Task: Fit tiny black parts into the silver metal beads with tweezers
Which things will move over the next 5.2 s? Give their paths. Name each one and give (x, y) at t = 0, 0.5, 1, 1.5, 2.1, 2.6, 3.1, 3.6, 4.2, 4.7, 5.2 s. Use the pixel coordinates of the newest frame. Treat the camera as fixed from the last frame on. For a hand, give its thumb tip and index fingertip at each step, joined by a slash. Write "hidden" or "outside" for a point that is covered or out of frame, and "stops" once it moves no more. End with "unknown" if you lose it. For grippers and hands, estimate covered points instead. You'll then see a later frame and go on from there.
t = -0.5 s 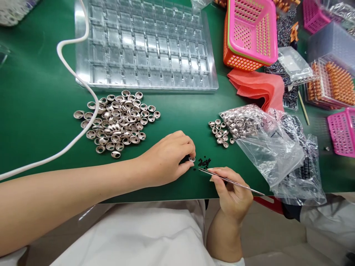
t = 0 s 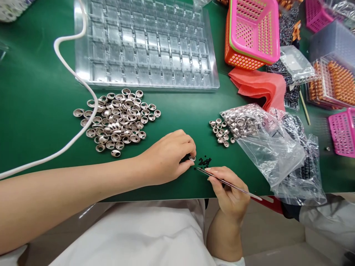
metal tweezers: (229, 184) (229, 184) (232, 184) (233, 185) (234, 186) (232, 187) (235, 186) (226, 179) (223, 181) (223, 182) (221, 186)
tiny black part: hidden hidden hidden hidden hidden hidden (200, 165) (192, 159) (192, 159) (192, 159) hidden
right hand: (210, 179)/(212, 175) (211, 178)/(213, 176) (213, 176)/(215, 174) (213, 176)/(216, 174) (214, 176)/(218, 174) (213, 177)/(215, 176) (215, 175)/(219, 172) (206, 169)/(208, 167) (205, 170)/(206, 167) (205, 170)/(206, 167) (203, 173)/(205, 170)

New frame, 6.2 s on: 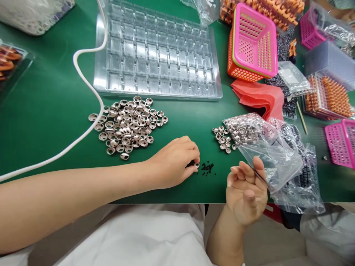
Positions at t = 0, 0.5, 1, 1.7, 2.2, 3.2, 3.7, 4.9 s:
metal tweezers: (256, 172) (244, 187) (233, 181) (229, 182) (226, 186) (227, 185) (228, 181) (228, 182)
right hand: (249, 186)/(257, 161) (224, 175)/(222, 166) (211, 171)/(214, 167) (207, 170)/(209, 167) (204, 171)/(206, 169) stops

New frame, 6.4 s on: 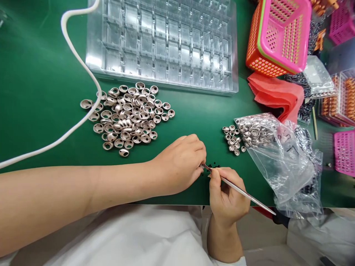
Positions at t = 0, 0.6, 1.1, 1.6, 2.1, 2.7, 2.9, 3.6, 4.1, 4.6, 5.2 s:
metal tweezers: (239, 190) (239, 190) (237, 193) (232, 195) (245, 192) (239, 190) (238, 188) (245, 188) (238, 188) (236, 192) (263, 189)
right hand: (212, 173)/(215, 172) (212, 172)/(214, 172) (211, 171)/(211, 170) (206, 170)/(204, 169) (215, 171)/(217, 172) (211, 171)/(214, 171) (211, 171)/(212, 170) (215, 171)/(217, 171) (212, 171)/(214, 170) (211, 170)/(210, 169) (239, 174)/(241, 179)

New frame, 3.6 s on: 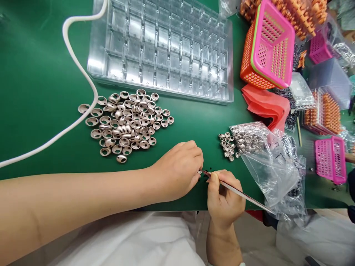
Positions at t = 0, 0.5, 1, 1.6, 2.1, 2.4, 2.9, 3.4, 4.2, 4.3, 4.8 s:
metal tweezers: (239, 193) (233, 193) (231, 197) (255, 194) (253, 195) (252, 195) (246, 189) (235, 186) (229, 194) (229, 194) (231, 197)
silver metal bead: (200, 171) (200, 172) (201, 172) (203, 172) (209, 178) (209, 178) (201, 168) stops
left hand: (197, 172)/(197, 172) (197, 171)/(198, 172) (197, 170)/(196, 172) (201, 173)/(202, 173) (207, 181)/(209, 178) (208, 181)/(209, 179) (199, 168)/(200, 169) (197, 169)/(196, 169) stops
right hand: (211, 177)/(214, 177) (208, 176)/(210, 176) (207, 175)/(207, 175) (234, 179)/(235, 184) (238, 183)/(238, 186) (237, 183)/(237, 187) (230, 179)/(230, 178) (212, 175)/(216, 171) (206, 175)/(208, 175) stops

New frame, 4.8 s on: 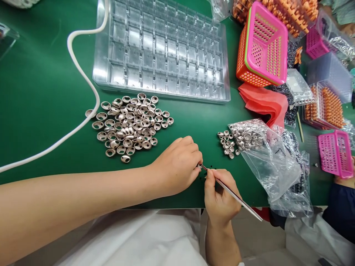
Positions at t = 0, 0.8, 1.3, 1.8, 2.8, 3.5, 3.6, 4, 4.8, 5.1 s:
metal tweezers: (231, 193) (229, 192) (231, 192) (231, 190) (232, 190) (231, 190) (231, 190) (231, 189) (241, 185) (244, 188)
left hand: (198, 166)/(197, 167) (198, 165)/(197, 168) (198, 165)/(197, 168) (198, 166)/(197, 167) (198, 165)/(197, 167) (198, 166)/(197, 167) (198, 166)/(197, 168) (198, 165)/(197, 168) (194, 165)/(195, 165) (153, 146)/(157, 152)
right hand: (209, 173)/(210, 174) (207, 172)/(208, 173) (209, 172)/(211, 173) (208, 172)/(210, 172) (208, 173)/(210, 173) (207, 173)/(209, 173) (207, 173)/(208, 173) (208, 172)/(208, 172) (218, 172)/(219, 171) (227, 178)/(227, 175)

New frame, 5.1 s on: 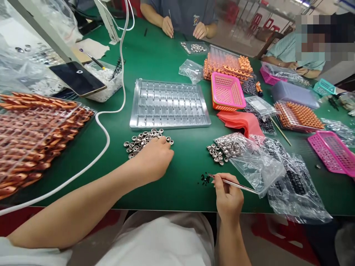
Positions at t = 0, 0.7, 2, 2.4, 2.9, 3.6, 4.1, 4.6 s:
metal tweezers: (233, 184) (233, 182) (235, 184) (236, 186) (228, 178) (231, 181) (235, 184) (232, 181)
left hand: (162, 160)/(164, 164) (212, 155)/(213, 154) (196, 175)/(199, 170) (196, 173)/(199, 170) stops
right hand: (218, 178)/(218, 177) (222, 178)/(219, 177) (220, 180)/(220, 179) (219, 181)/(218, 179) (224, 185)/(231, 168) (230, 181)/(228, 177) (241, 181)/(232, 184) (227, 182)/(223, 176)

